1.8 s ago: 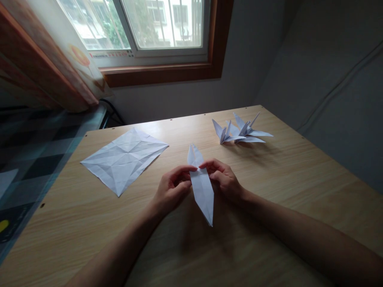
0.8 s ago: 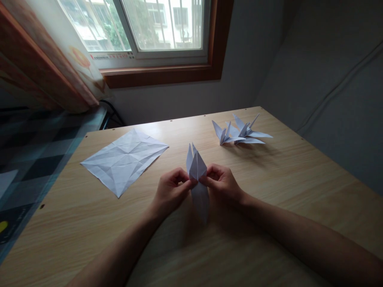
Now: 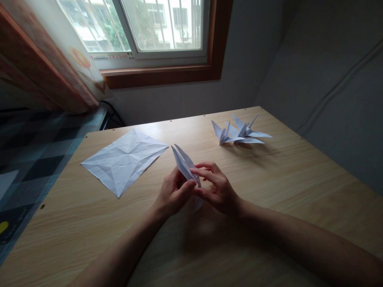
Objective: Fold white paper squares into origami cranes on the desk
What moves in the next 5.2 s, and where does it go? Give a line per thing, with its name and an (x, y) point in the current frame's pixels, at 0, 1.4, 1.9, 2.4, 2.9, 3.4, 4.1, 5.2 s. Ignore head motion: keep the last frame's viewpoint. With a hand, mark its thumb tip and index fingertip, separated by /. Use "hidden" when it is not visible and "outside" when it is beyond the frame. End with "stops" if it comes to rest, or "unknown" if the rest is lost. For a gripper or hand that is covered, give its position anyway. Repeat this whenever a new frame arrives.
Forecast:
white paper origami crane, partly folded to finished: (188, 171) (192, 165) (192, 170) (199, 169) (197, 168) (194, 168) (194, 173) (196, 176)
left hand: (195, 181)/(194, 175) (196, 182)/(193, 186) (192, 177)/(179, 183) (201, 186)/(198, 182) (200, 185)/(198, 180) (192, 178)/(186, 174) (196, 181)/(183, 174) (187, 183)/(196, 175)
right hand: (195, 192)/(191, 173) (200, 177)/(205, 175) (198, 181)/(203, 169) (200, 180)/(211, 187) (195, 193)/(202, 185) (198, 180)/(203, 172) (200, 180)/(204, 181) (190, 198)/(197, 178)

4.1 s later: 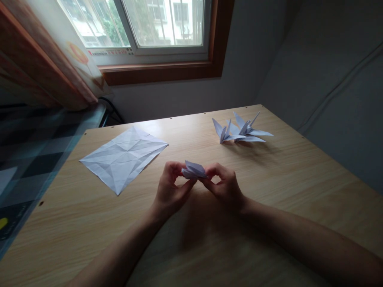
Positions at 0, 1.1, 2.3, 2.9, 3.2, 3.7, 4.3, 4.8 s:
white paper origami crane, partly folded to finished: (194, 171) (196, 174) (195, 179) stops
left hand: (196, 179)/(183, 172) (187, 181)/(196, 173) (200, 183)/(198, 178) (201, 184)/(200, 182) (201, 185)/(200, 182) (201, 184)/(200, 182) (198, 179)/(195, 179) (199, 180)/(196, 180)
right hand: (200, 178)/(204, 179) (190, 196)/(197, 176) (202, 179)/(202, 167) (207, 179)/(210, 173) (208, 177)/(210, 172) (207, 177)/(208, 176) (200, 179)/(204, 176) (202, 177)/(206, 169)

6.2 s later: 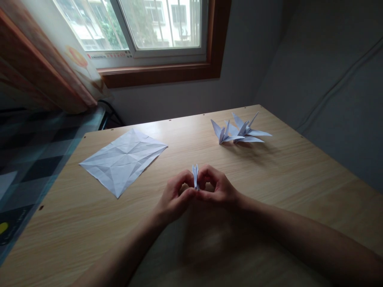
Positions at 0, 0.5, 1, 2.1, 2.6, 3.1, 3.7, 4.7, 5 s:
white paper origami crane, partly folded to finished: (196, 177) (195, 178) (195, 174) (202, 155) (229, 136) (227, 127) stops
creased white paper square: (123, 159) (123, 159) (123, 159) (123, 159) (123, 159) (123, 159) (172, 165) (191, 176) (196, 154)
white origami crane: (240, 133) (240, 133) (240, 133) (240, 133) (248, 132) (253, 136) stops
left hand: (197, 191)/(196, 190) (197, 190)/(193, 190) (187, 177)/(189, 183) (164, 160)/(164, 166) (165, 161)/(166, 167) (173, 164)/(167, 162) (192, 187)/(188, 176) (176, 177)/(164, 160) (172, 171)/(158, 149)
right hand: (195, 197)/(202, 184) (198, 184)/(200, 183) (205, 172)/(206, 176) (225, 149)/(227, 154) (241, 138)/(244, 143) (237, 146)/(246, 146) (226, 150)/(230, 148) (212, 167)/(213, 145) (220, 156)/(225, 149)

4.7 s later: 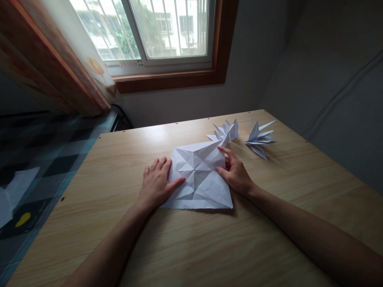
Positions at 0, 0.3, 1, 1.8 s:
creased white paper square: (196, 175) (201, 155) (199, 177) (198, 170)
left hand: (182, 176)/(171, 160) (179, 170)/(166, 150) (177, 187)/(184, 173) (181, 174)/(179, 154)
right hand: (216, 168)/(217, 147) (224, 157)/(229, 151) (222, 182)/(214, 178) (216, 172)/(216, 151)

